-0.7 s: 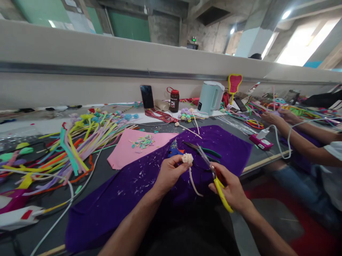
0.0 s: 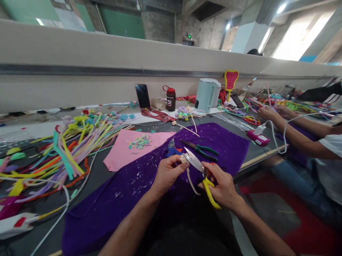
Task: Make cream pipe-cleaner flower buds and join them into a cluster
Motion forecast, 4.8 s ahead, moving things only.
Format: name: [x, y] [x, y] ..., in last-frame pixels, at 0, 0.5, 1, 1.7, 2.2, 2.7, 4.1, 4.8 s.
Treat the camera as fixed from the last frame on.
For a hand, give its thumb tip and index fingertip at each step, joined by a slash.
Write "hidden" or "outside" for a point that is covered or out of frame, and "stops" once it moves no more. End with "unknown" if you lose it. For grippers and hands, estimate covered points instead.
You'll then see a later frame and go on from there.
cream pipe-cleaner flower bud cluster with stem: [184, 159] [184, 159] [183, 157] [176, 156] [176, 152] [175, 150] [170, 150] [171, 149]
scissors with yellow and red handles: [205, 175] [205, 174] [209, 170] [213, 139] [212, 139] [215, 141] stops
left hand: [189, 164]/[190, 163] [189, 165]/[189, 164] [188, 163]/[188, 162] [180, 165]/[183, 163] [178, 158]/[181, 161] [176, 155]/[179, 161] [177, 156]/[175, 157] [177, 156]/[177, 156]
right hand: [201, 184]/[202, 165] [200, 182]/[201, 163] [206, 177]/[206, 159] [214, 142]/[215, 134] [213, 142]/[212, 136] [202, 157]/[199, 151] [176, 161]/[177, 168] [175, 167]/[177, 171]

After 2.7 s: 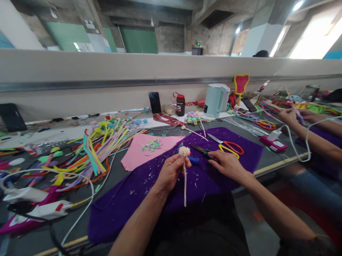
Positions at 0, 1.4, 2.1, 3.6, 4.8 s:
left hand: [185, 157]/[188, 163] [186, 158]/[185, 159] [186, 158]/[186, 158] [187, 157]/[191, 158] [185, 156]/[184, 156]
right hand: [211, 161]/[208, 155] [185, 163]/[186, 170] [184, 169]/[186, 173] [190, 165]/[186, 169] [209, 159]/[207, 155]

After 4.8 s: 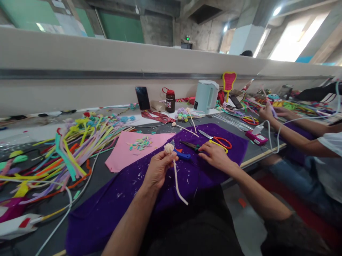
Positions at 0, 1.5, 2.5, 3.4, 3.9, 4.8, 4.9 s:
cream pipe-cleaner flower bud cluster with stem: [169, 149] [156, 142] [157, 142] [152, 143] stops
green-handled needle-nose pliers: [197, 149] [180, 123] [188, 129] [179, 147] stops
left hand: [176, 154]/[175, 154] [160, 145]/[161, 149] [160, 146]/[160, 151] [155, 146]/[154, 150] stops
right hand: [200, 155]/[198, 152] [189, 133]/[183, 130] [191, 142]/[191, 137] [188, 159]/[189, 153] stops

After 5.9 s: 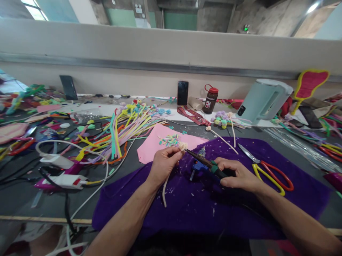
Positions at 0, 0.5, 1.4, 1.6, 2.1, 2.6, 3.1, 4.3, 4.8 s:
right hand: [221, 182]/[225, 178] [222, 182]/[221, 180] [225, 181]/[223, 181] [224, 185]/[227, 181] [225, 187]/[229, 180] [223, 187]/[228, 182] [223, 184]/[227, 182] [230, 184]/[234, 179] [230, 189]/[233, 182]

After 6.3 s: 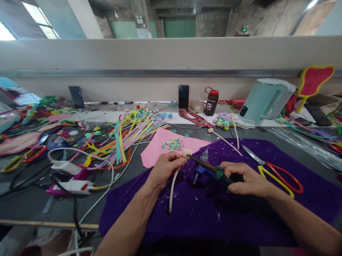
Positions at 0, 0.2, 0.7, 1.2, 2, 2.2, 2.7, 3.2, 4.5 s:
green-handled needle-nose pliers: [218, 173] [219, 172] [220, 175] [220, 173] [224, 169] [225, 165] [226, 169] [222, 175] [220, 174]
left hand: [188, 160]/[183, 164] [188, 159]/[183, 165] [188, 161]/[184, 165] [188, 160]/[184, 164] [185, 156]/[184, 161] [184, 156]/[185, 161] [180, 159]/[180, 164] [184, 159]/[180, 164] [186, 161]/[183, 164]
right hand: [228, 190]/[233, 185] [230, 190]/[232, 185] [232, 190]/[237, 187] [231, 189]/[236, 184] [236, 187]/[240, 181] [240, 182]/[238, 178] [243, 188]/[236, 185] [233, 197]/[237, 188] [231, 192]/[235, 187]

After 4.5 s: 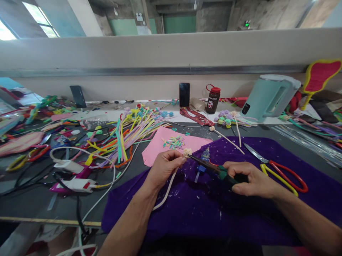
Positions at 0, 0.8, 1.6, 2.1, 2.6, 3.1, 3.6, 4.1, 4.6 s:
left hand: [187, 159]/[184, 162] [187, 158]/[184, 161] [182, 154]/[184, 159] [186, 158]/[181, 162] [187, 159]/[182, 162] [188, 158]/[182, 161] [186, 157]/[184, 160] [185, 156]/[185, 159] [187, 158]/[186, 163]
right hand: [232, 191]/[237, 186] [238, 188]/[235, 187] [244, 189]/[242, 184] [235, 196]/[240, 187] stops

